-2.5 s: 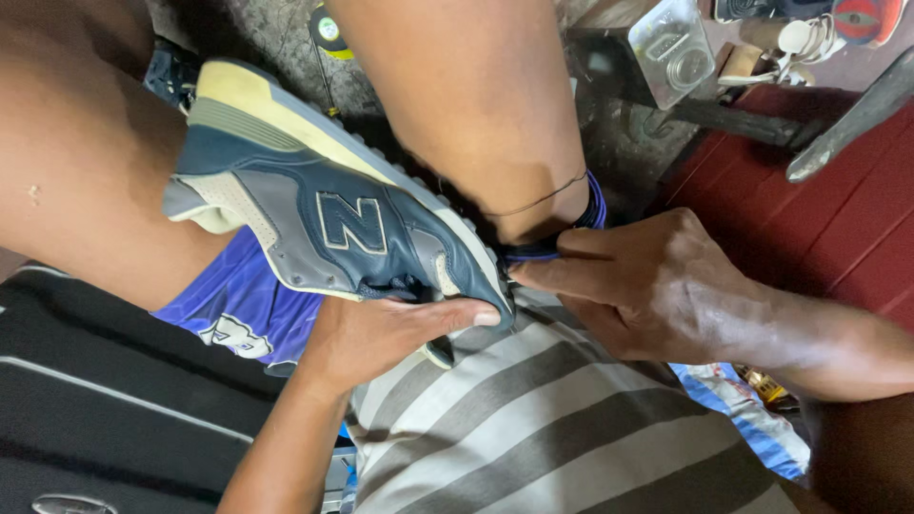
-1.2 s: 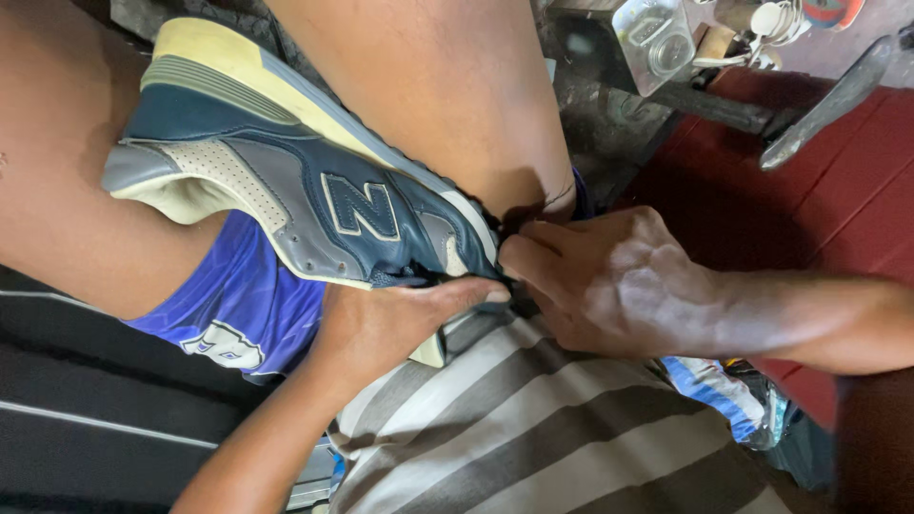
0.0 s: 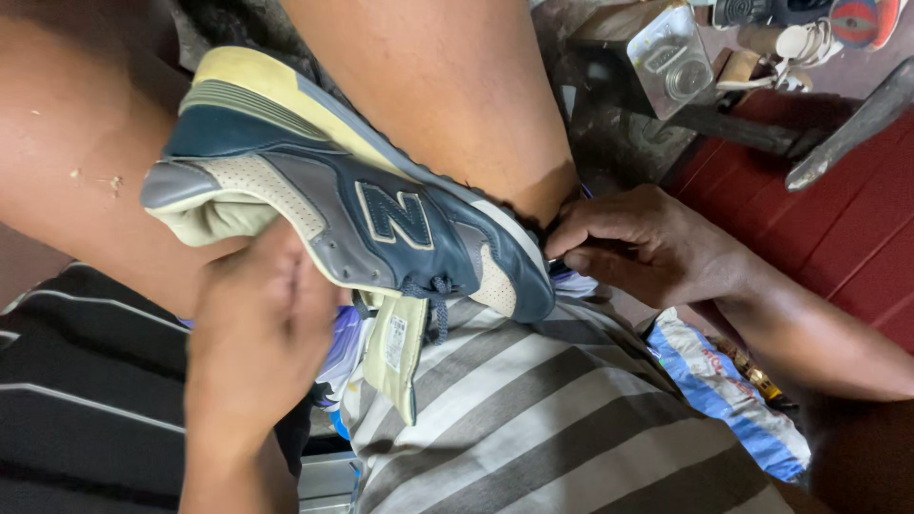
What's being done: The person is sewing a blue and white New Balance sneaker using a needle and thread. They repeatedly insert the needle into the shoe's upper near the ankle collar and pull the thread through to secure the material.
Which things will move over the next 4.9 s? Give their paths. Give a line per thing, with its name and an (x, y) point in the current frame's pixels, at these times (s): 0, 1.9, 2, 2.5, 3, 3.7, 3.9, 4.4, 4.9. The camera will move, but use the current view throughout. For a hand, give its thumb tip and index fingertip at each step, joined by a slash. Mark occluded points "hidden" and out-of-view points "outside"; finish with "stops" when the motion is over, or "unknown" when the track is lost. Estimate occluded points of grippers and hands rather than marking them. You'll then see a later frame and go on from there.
blue and grey New Balance sneaker: (350, 197) (461, 182) (451, 201) (339, 207) (332, 203) (362, 195) stops
stitching awl needle: (554, 263) hidden hidden hidden (539, 244) (581, 233) (575, 246) (605, 259) (605, 258)
black thread: hidden hidden hidden hidden (552, 215) (584, 215) (593, 223) (661, 263) (610, 251)
left hand: (326, 263)/(331, 259) (510, 230)/(510, 208) (500, 246)/(504, 214) (406, 301)/(416, 257) (373, 303)/(374, 247) (287, 307)/(279, 281) (487, 341)/(464, 304) (535, 270)/(532, 261) (489, 262)/(486, 253)
right hand: (570, 262)/(555, 256) (579, 246)/(555, 228) (588, 249)/(565, 232) (567, 261)/(544, 247) (539, 278)/(577, 252) (583, 240)/(643, 216) (575, 263)/(632, 235) (567, 309)/(555, 255) (572, 286)/(569, 286)

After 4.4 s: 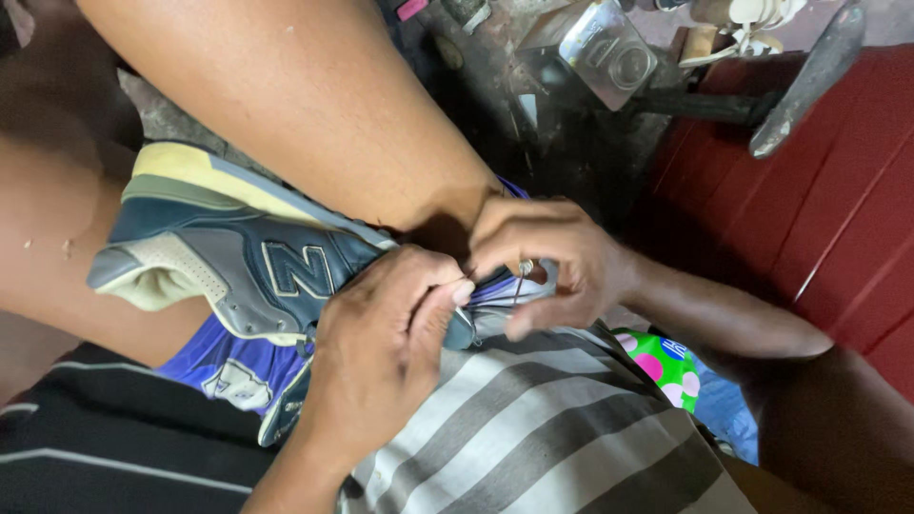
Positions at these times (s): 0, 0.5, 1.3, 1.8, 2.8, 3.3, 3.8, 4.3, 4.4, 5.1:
stitching awl needle: (526, 266) (546, 260) (536, 276) (562, 261) (635, 221) (516, 186) (528, 215) (540, 244) stops
black thread: (493, 278) (471, 268) (360, 348) (505, 300) (513, 286) (478, 255) (482, 233) (487, 276) (479, 281) (484, 330)
left hand: (453, 287)/(450, 279) (408, 285)/(405, 277) (287, 348)/(271, 313) (362, 310)/(346, 253) (489, 331)/(482, 222) (501, 337)/(460, 190) (496, 341)/(463, 183) (497, 336)/(456, 181) (498, 334)/(456, 177) (487, 348)/(460, 191)
right hand: (496, 320)/(475, 269) (517, 292)/(516, 293) (477, 298)/(461, 280) (552, 297)/(550, 307) (565, 277)/(579, 271) (535, 162)/(541, 163) (586, 152)/(576, 99) (505, 280)/(517, 277) (515, 244)/(528, 259) (567, 157)/(554, 141)

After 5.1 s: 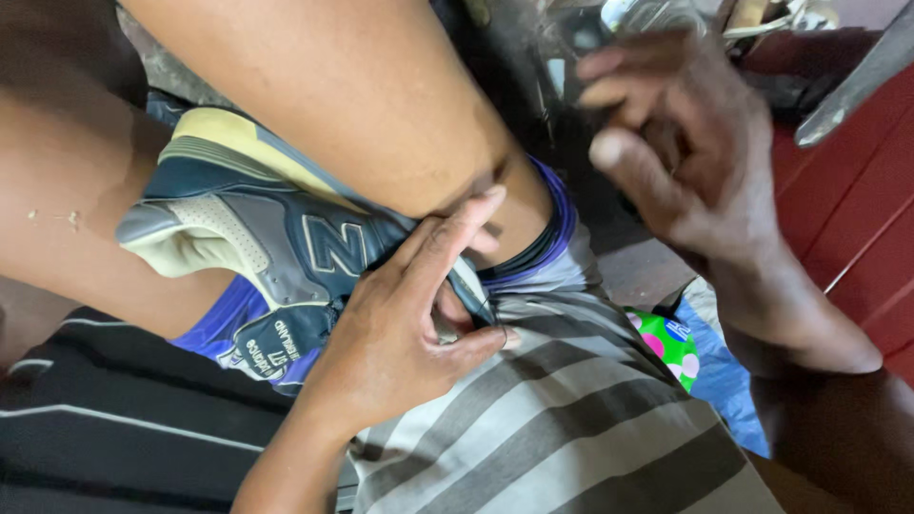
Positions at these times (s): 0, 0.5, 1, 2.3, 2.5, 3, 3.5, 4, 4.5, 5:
blue and grey New Balance sneaker: (297, 228) (299, 241) (289, 246) (282, 245) (286, 248) (298, 237) (307, 246) (291, 242) (316, 230) (301, 245)
stitching awl needle: (569, 244) (573, 245) (577, 256) (554, 297) (551, 303) (553, 278) (546, 274) (514, 287) (527, 272) (537, 286)
black thread: (504, 331) (497, 270) (499, 307) (520, 264) (520, 273) (524, 214) (528, 230) (220, 338) (502, 273) (497, 293)
left hand: (504, 348)/(485, 185) (511, 340)/(467, 172) (496, 312)/(466, 191) (527, 330)/(496, 161) (522, 333)/(491, 163) (227, 301)/(228, 278) (366, 336)/(355, 309) (176, 328)/(158, 394) (179, 311)/(172, 311) (344, 320)/(336, 293)
right hand: (602, 155)/(587, 136) (522, 288)/(503, 226) (533, 295)/(535, 286) (629, 213)/(607, 164) (562, 298)/(535, 245) (533, 327)/(507, 246) (504, 327)/(488, 248) (486, 331)/(468, 256) (504, 325)/(491, 244) (522, 345)/(504, 223)

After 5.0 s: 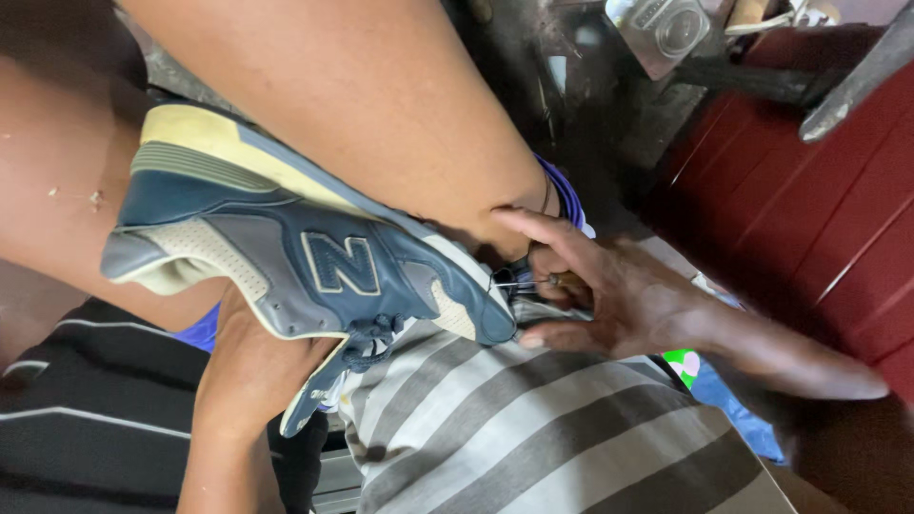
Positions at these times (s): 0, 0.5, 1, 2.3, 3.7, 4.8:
blue and grey New Balance sneaker: (300, 236) (291, 232) (287, 228) (308, 239) (318, 317) (302, 314)
stitching awl needle: (546, 280) (610, 226) (628, 129) hidden hidden (446, 405)
black thread: (503, 286) (519, 240) hidden (478, 210) stops
left hand: (345, 314)/(337, 286) (339, 318)/(326, 287) (340, 305)/(328, 271) (373, 315)/(374, 286) (397, 460)/(364, 355) (412, 442)/(374, 334)
right hand: (530, 341)/(511, 214) (543, 300)/(509, 195) (635, 151)/(636, 139) (435, 322)/(457, 309) (570, 270)/(546, 252) (524, 397)/(460, 402)

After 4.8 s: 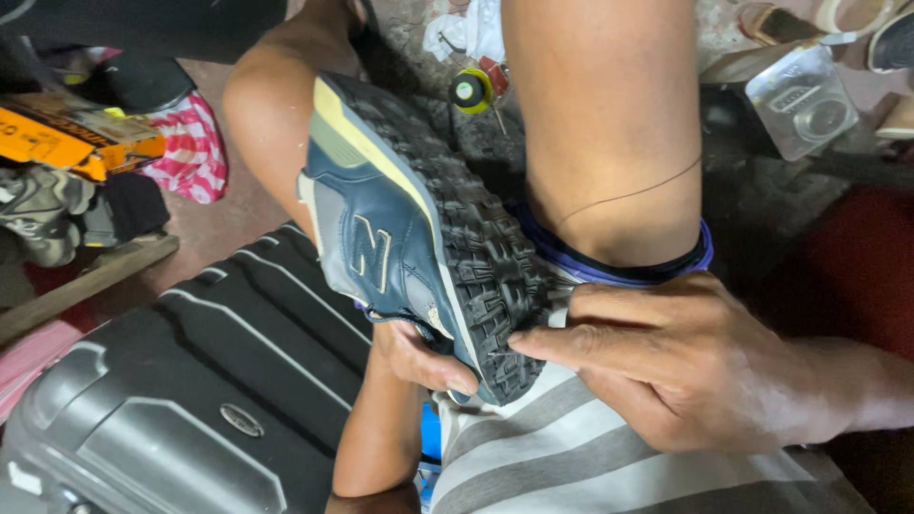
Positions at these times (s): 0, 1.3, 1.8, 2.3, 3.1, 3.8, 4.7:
blue and grey New Balance sneaker: (414, 246) (412, 197) (419, 192) (414, 195) (433, 192) stops
stitching awl needle: (514, 340) (563, 266) (566, 262) hidden hidden (616, 273) (595, 259)
left hand: (468, 385)/(464, 278) (527, 311)/(516, 278) (530, 318)/(536, 288) (536, 331)/(525, 289) (269, 234)/(270, 233) (432, 286)/(432, 260) (472, 274)/(472, 236)
right hand: (584, 358)/(528, 336) (603, 290)/(569, 266) (597, 295)/(566, 265) (600, 301)/(582, 286) (640, 279)/(613, 267) (645, 278)/(618, 266) (632, 273)/(601, 258)

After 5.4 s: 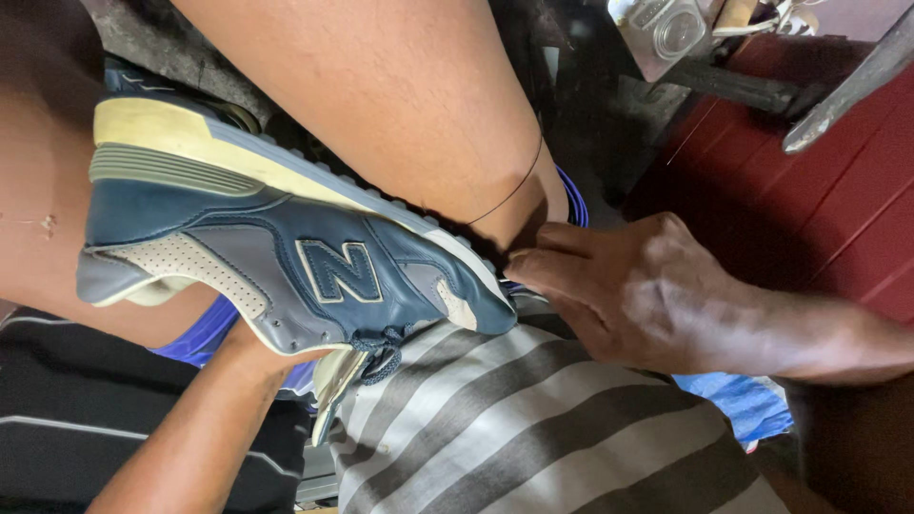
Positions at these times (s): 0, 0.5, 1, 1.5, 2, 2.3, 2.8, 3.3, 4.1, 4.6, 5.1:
blue and grey New Balance sneaker: (288, 236) (283, 236) (278, 234) (269, 225) (281, 223) (276, 229) (294, 240) (294, 240) (294, 240) (318, 251) (310, 253)
stitching awl needle: (506, 271) (497, 264) (491, 264) (508, 260) (525, 255) (535, 252) (572, 238) (587, 253) (614, 281) (575, 282) hidden
black thread: (514, 190) (514, 190) (514, 190) (514, 190) (514, 190) (514, 215) (534, 247) (528, 219) (523, 273) (525, 292) (561, 237)
left hand: (393, 287)/(388, 240) (394, 297)/(392, 248) (389, 305)/(387, 254) (372, 295)/(372, 239) (344, 319)/(337, 265) (336, 323)/(329, 279) (375, 391)/(359, 366) (529, 258)/(521, 244) (435, 345)/(447, 299) (553, 376)/(552, 195) (563, 362)/(551, 171)
right hand: (547, 285)/(517, 273) (539, 276)/(512, 260) (535, 281)/(507, 254) (544, 276)/(512, 262) (524, 297)/(566, 250) (548, 254)/(605, 221) (572, 252)/(642, 227) (561, 310)/(597, 260) (596, 324)/(601, 325) (530, 255)/(529, 253) unknown

